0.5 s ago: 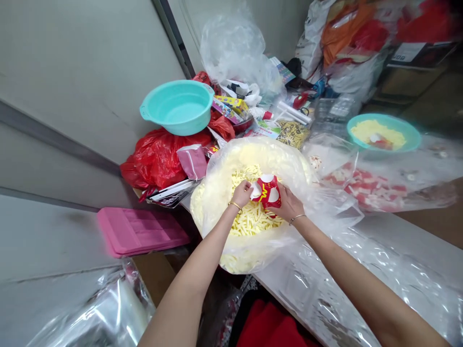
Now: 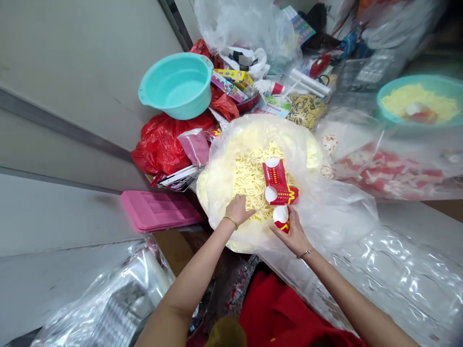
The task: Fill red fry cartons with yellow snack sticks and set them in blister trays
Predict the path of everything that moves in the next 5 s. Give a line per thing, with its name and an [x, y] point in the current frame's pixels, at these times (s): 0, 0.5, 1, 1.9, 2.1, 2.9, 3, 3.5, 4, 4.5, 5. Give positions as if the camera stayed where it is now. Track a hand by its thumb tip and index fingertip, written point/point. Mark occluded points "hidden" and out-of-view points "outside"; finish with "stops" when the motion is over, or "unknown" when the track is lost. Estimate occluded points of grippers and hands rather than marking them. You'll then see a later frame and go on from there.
red fry carton with yellow logo: [281, 218] [278, 218] [272, 220] [282, 225] [278, 223] [268, 217] [268, 218] [267, 224] [270, 224] [260, 216] [268, 217]
left hand: [254, 210]/[247, 200] [254, 203]/[249, 204] [268, 218]/[266, 218] [252, 200]/[252, 198] [248, 198]/[244, 200] [263, 216]/[263, 210] [262, 214]/[264, 212] [263, 228]/[267, 233] [247, 196]/[245, 196] [248, 197]/[244, 201] [268, 224]/[269, 229]
right hand: [272, 226]/[287, 205] [272, 226]/[283, 204] [268, 228]/[275, 208] [277, 234]/[287, 213] [273, 232]/[282, 211] [263, 224]/[270, 204] [263, 226]/[271, 205] [263, 235]/[266, 217] [265, 233]/[274, 213] [255, 224]/[265, 204] [263, 227]/[267, 209]

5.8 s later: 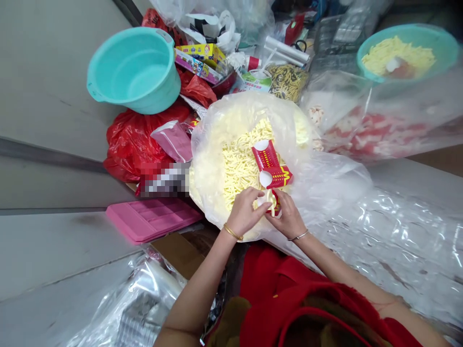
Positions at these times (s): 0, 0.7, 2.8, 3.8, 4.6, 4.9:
red fry carton with yellow logo: [271, 203] [309, 219] [319, 201] stops
red fry carton with yellow logo: hidden hidden hidden [252, 170] [273, 195] [267, 195]
left hand: [270, 205]/[266, 199] [320, 241]/[326, 232] [349, 218]/[356, 209] [245, 171]/[243, 174] [239, 177]/[234, 183] [242, 180]/[242, 180]
right hand: [267, 211]/[274, 190] [310, 232]/[316, 209] [354, 216]/[357, 209] [262, 181]/[264, 155] [270, 205]/[276, 182] [264, 204]/[269, 182]

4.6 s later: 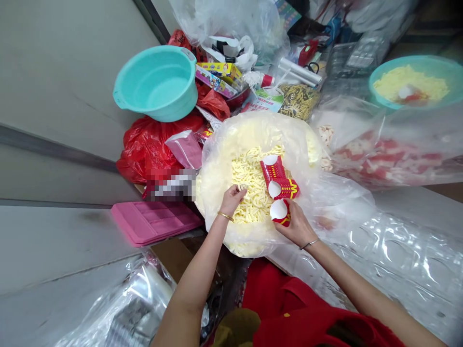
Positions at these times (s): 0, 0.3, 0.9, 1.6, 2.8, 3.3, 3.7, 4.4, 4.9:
left hand: [247, 190]/[241, 195] [250, 194]/[249, 193] [266, 207]/[265, 209] [279, 221]/[282, 227] [270, 213]/[268, 215] [258, 197]/[258, 192] [247, 192]/[243, 195] [256, 188]/[258, 187] [283, 222]/[285, 211]
right hand: [276, 222]/[284, 199] [270, 220]/[276, 198] [269, 220]/[275, 199] [274, 228]/[274, 208] [271, 222]/[276, 202] [276, 221]/[281, 203] [276, 221]/[283, 202] [274, 222]/[280, 202] [277, 220]/[285, 199]

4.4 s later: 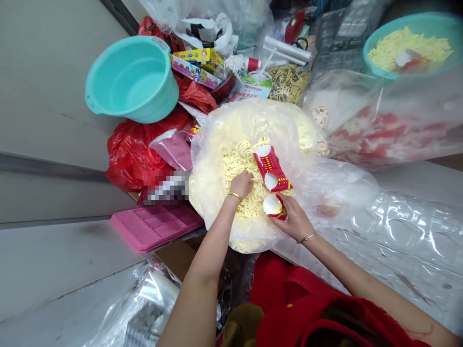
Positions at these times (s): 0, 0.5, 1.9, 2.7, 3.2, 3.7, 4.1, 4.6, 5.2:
red fry carton with yellow logo: [274, 206] [278, 204] [357, 216] [371, 221] [367, 223] stops
red fry carton with yellow logo: hidden hidden hidden hidden [277, 182] [265, 185] [283, 214] [275, 207] [270, 205]
left hand: [251, 182]/[253, 181] [280, 216]/[282, 205] [375, 217]/[376, 221] [396, 235]/[405, 223] [269, 180]/[267, 180] [255, 184]/[252, 185] [254, 204]/[252, 194] [248, 196]/[245, 194] [266, 201]/[268, 198]
right hand: [272, 216]/[276, 195] [275, 214]/[281, 192] [383, 225]/[411, 211] [394, 241]/[402, 233] unknown

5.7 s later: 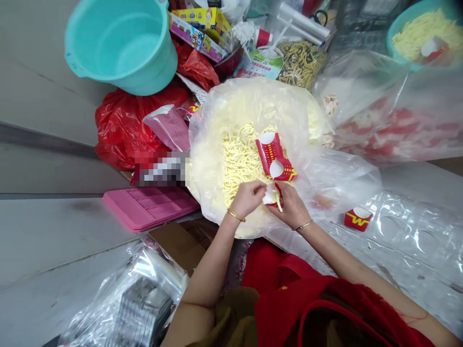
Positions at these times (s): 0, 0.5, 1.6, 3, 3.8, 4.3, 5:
red fry carton with yellow logo: [272, 196] [276, 193] [275, 194] [275, 195] [271, 190] [278, 205] [375, 230]
left hand: [264, 190]/[269, 190] [250, 174]/[245, 178] [253, 182]/[252, 176] [243, 178]/[250, 169] [265, 192]/[264, 184] [284, 219]/[284, 202] [381, 251]/[381, 245]
right hand: [271, 205]/[274, 184] [272, 202]/[278, 180] [270, 203]/[278, 182] [270, 203]/[279, 181] [264, 198]/[273, 177] [273, 212]/[282, 189] [367, 239]/[384, 220]

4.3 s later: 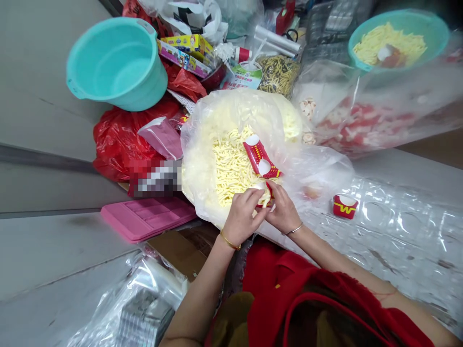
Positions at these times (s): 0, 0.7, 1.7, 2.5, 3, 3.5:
red fry carton with yellow logo: [264, 197] [351, 210] [386, 212] [382, 215] stops
red fry carton with yellow logo: hidden hidden hidden hidden [269, 168] [241, 163]
left hand: [269, 208]/[268, 194] [357, 229]/[358, 224] [385, 215]/[380, 215] [295, 181]/[295, 174] [263, 169]/[260, 170] [240, 166]/[237, 169]
right hand: [261, 205]/[266, 182] [347, 221]/[357, 201] [388, 219]/[398, 214] [319, 201]/[308, 191] [273, 176]/[273, 164] [259, 177]/[261, 156]

